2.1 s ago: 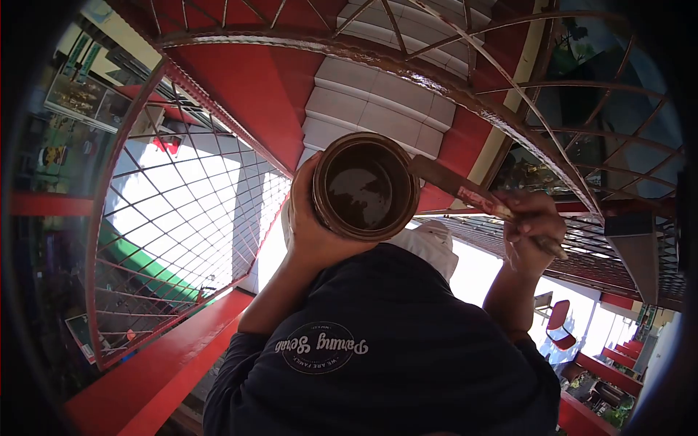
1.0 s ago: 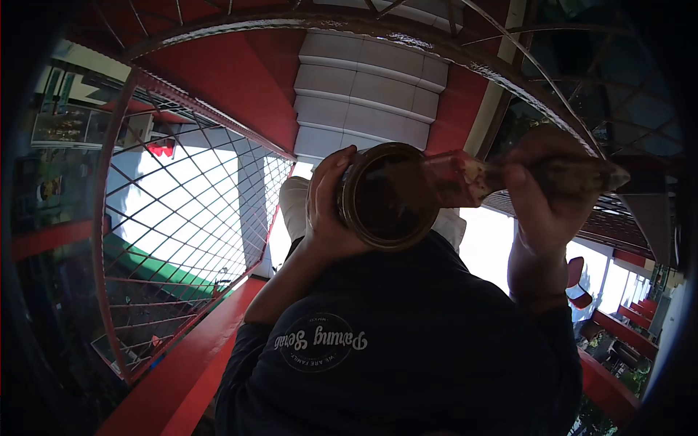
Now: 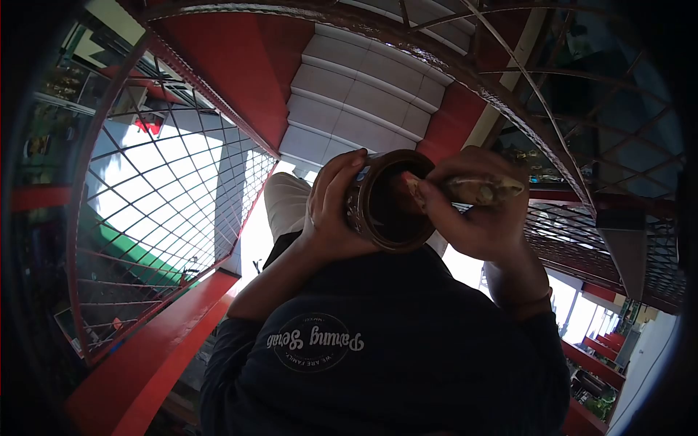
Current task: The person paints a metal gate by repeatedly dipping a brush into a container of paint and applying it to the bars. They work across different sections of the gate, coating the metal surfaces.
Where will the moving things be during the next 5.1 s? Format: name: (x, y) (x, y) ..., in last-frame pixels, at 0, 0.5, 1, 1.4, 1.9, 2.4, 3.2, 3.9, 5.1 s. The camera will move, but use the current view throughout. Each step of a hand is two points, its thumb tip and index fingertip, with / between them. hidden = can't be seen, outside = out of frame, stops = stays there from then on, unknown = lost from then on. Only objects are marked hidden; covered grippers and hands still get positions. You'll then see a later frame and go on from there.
small can of brown paint: (395, 202) (389, 199) (380, 187) (378, 187) (386, 189) (375, 184) (378, 180) (352, 164) (287, 162)
flat paintbrush with wooden handle: (453, 191) (455, 189) (484, 209) (494, 171) (483, 171) (494, 170) (494, 177) (459, 164) hidden
left hand: (402, 235)/(360, 159) (397, 234)/(355, 157) (390, 220)/(347, 152) (388, 217)/(345, 152) (390, 219)/(352, 153) (389, 218)/(337, 150) (388, 213)/(340, 146) (374, 218)/(308, 137) (321, 211)/(245, 140)
right hand: (424, 188)/(434, 174) (428, 184)/(442, 169) (488, 226)/(495, 208) (509, 158)/(520, 147) (491, 170)/(510, 158) (521, 168)/(527, 158) (516, 172)/(524, 164) (488, 158)/(476, 159) unknown

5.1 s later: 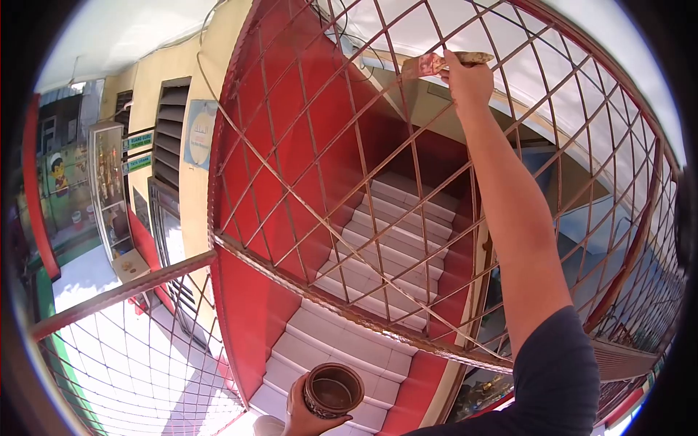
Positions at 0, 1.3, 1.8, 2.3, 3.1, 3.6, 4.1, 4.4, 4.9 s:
flat paintbrush with wooden handle: (445, 63) (327, 154) (344, 140) (417, 78) (411, 86) (386, 102) (466, 50) (488, 53) (482, 54)
left hand: (350, 418)/(307, 374) (337, 417)/(295, 375) (336, 417)/(291, 374) (342, 416)/(299, 374) (346, 412)/(305, 370) (348, 416)/(308, 373) (343, 416)/(300, 372) (347, 413)/(310, 371) (351, 411)/(316, 369)
right hand: (445, 54)/(448, 61) (328, 157)/(328, 153) (342, 146)/(343, 141) (409, 79)/(412, 73) (403, 83)/(410, 78) (377, 96)/(392, 90) (457, 49)/(461, 45) (481, 52)/(485, 48) (475, 55)/(478, 50)

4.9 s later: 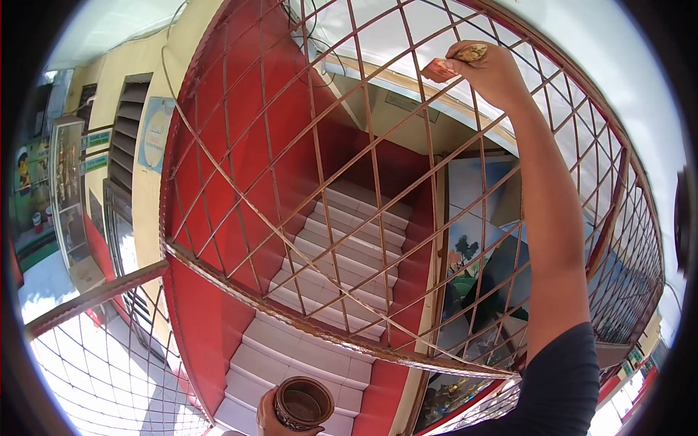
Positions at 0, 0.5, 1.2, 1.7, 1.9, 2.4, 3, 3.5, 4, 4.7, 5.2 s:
small can of brown paint: (303, 402) (304, 401) (303, 397) (303, 393) (298, 392) (301, 395) (306, 401) (338, 396) (348, 410) (334, 410) (337, 413)
flat paintbrush with wooden handle: (455, 62) (448, 35) (447, 28) (388, 55) (460, 19) (438, 35) (478, 174) (434, 354) (427, 378) (407, 370) (353, 387)
left hand: (321, 427)/(278, 387) (324, 428)/(280, 388) (320, 423)/(278, 383) (321, 422)/(278, 379) (317, 423)/(274, 379) (318, 422)/(275, 382) (327, 430)/(276, 387) (352, 430)/(315, 385) outside/(327, 395) outside/(311, 392) (348, 432)/(309, 396)
right hand: (447, 62)/(451, 58) (450, 27)/(456, 29) (438, 22)/(449, 32) (383, 53)/(388, 54) (455, 13)/(456, 25) (429, 34)/(434, 36) (470, 184)/(482, 172) (432, 357)/(439, 349) (428, 378)/(433, 373) (416, 370)/(422, 361) (343, 392)/(346, 386)

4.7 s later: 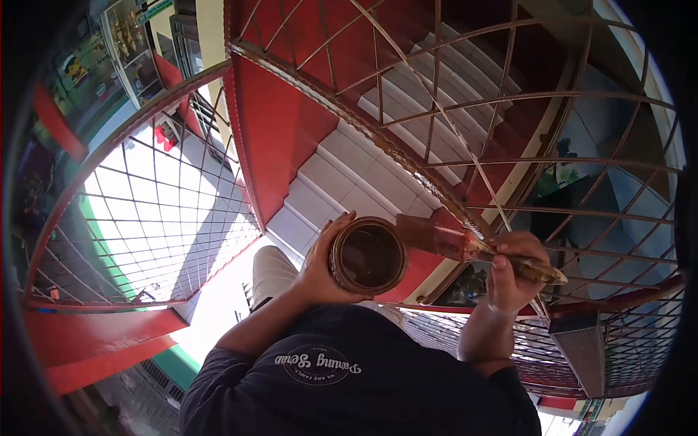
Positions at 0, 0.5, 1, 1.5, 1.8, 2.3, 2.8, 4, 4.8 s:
small can of brown paint: (368, 256) (369, 262) (366, 258) (362, 253) (363, 253) (337, 237) (303, 226) (296, 203) (304, 219)
flat paintbrush with wooden handle: (480, 250) (401, 238) (418, 236) (448, 267) (449, 233) (477, 206) outside outside outside
left hand: (369, 297)/(350, 222) (371, 289)/(345, 227) (368, 288)/(341, 223) (365, 284)/(337, 221) (366, 281)/(339, 223) (349, 277)/(306, 209) (320, 267)/(268, 207) (309, 245)/(262, 179) (316, 257)/(271, 191)
right hand: (490, 258)/(503, 249) (386, 240)/(394, 233) (395, 242)/(403, 232) (451, 274)/(455, 263) (457, 211)/(461, 204) (500, 190)/(503, 185) outside outside outside

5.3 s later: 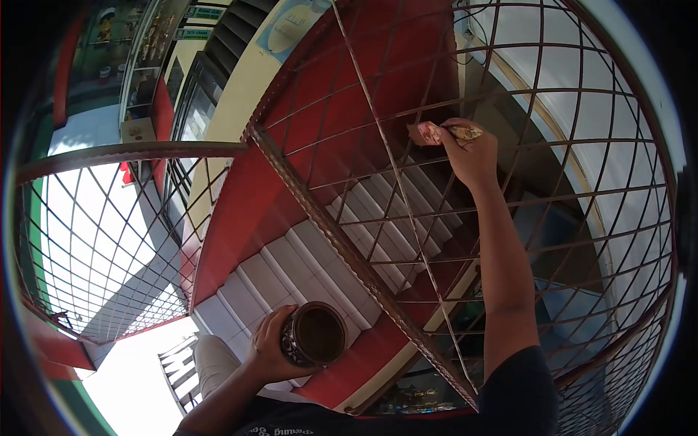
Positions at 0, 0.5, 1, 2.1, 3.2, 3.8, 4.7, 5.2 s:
small can of brown paint: (314, 335) (313, 337) (315, 340) (292, 337) (354, 377) (348, 373) (342, 366) (330, 353)
flat paintbrush with wooden handle: (445, 132) (434, 145) (441, 140) (396, 387) (392, 363) (412, 373) (412, 351) (400, 336)
left hand: (319, 366)/(291, 308) (319, 370)/(291, 311) (318, 374)/(291, 314) (307, 376)/(276, 316) (354, 403)/(344, 351) (344, 398)/(332, 349) (337, 390)/(327, 342) (329, 374)/(313, 329)
right hand: (437, 134)/(438, 132) (435, 148)/(436, 142) (437, 145)/(439, 140) (390, 393)/(400, 388) (379, 365)/(384, 362) (403, 375)/(410, 368) (417, 336)/(420, 334) (404, 315)/(406, 315)

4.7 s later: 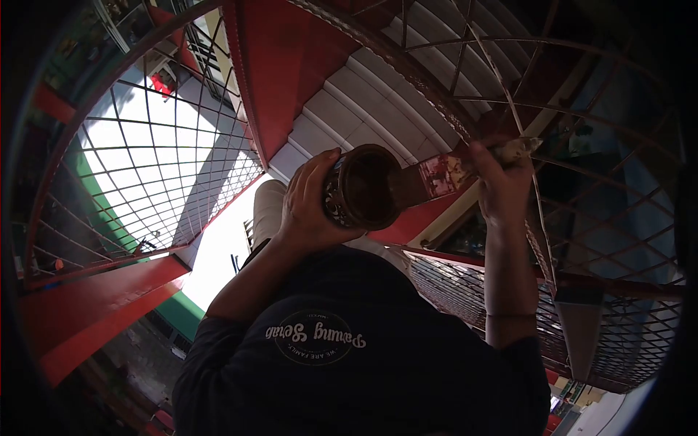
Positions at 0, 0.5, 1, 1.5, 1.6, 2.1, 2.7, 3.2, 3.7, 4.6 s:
small can of brown paint: (364, 187) (342, 168) (279, 107) (265, 106) (266, 107) (264, 113) (259, 118) (258, 118) (256, 120) (250, 120)
flat paintbrush with wooden handle: (466, 169) (448, 143) outside hidden hidden outside outside outside outside outside
left hand: (364, 224)/(334, 153) (350, 201)/(306, 136) (303, 149)/(237, 92) (288, 143)/(225, 96) (290, 144)/(229, 97) (287, 149)/(227, 101) (282, 155)/(224, 108) (282, 155)/(224, 107) (278, 156)/(223, 109) (274, 156)/(219, 109)
right hand: (472, 145)/(478, 142) (452, 110)/(457, 111) outside unknown

